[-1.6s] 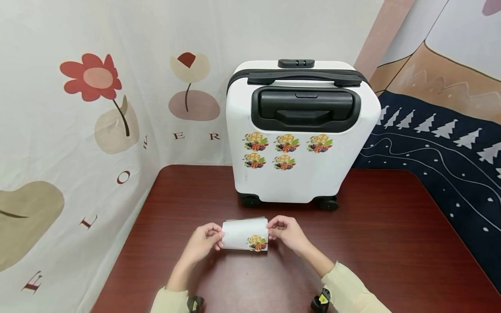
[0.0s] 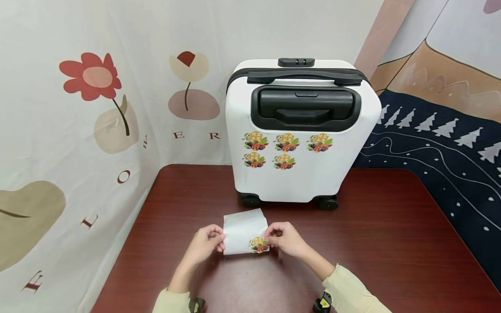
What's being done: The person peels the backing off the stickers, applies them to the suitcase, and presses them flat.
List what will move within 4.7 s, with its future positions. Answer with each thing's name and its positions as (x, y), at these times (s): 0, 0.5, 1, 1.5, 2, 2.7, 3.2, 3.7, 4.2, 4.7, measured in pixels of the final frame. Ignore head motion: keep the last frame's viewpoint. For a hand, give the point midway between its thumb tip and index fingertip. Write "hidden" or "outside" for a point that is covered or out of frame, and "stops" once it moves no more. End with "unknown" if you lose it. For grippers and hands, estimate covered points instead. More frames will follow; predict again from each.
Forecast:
colorful fruit sticker: (259, 244) (260, 246) (261, 244) (262, 240) (268, 234) (278, 221) (292, 202) (304, 184) (310, 173) (313, 166)
left hand: (217, 236) (214, 243) (211, 248) (230, 240) (250, 238) (262, 221) (276, 202) (286, 184) (292, 173) (296, 167)
right hand: (259, 241) (260, 241) (261, 240) (263, 236) (268, 231) (280, 219) (294, 199) (306, 183) (313, 171) (317, 166)

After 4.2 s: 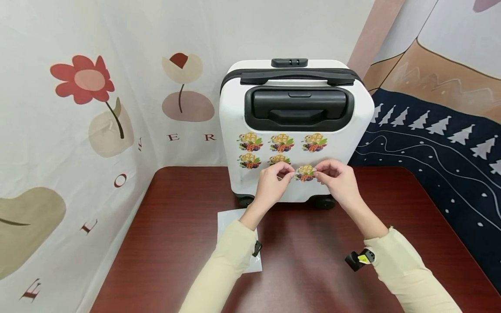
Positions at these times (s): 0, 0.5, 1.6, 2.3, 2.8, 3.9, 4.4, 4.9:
colorful fruit sticker: (305, 173) (308, 166) (310, 162) stops
left hand: (287, 173) (291, 168) (292, 163) (293, 163) (291, 162) (292, 169) stops
right hand: (309, 171) (312, 166) (312, 162) (313, 162) (314, 160) (300, 164) (302, 173) (305, 163)

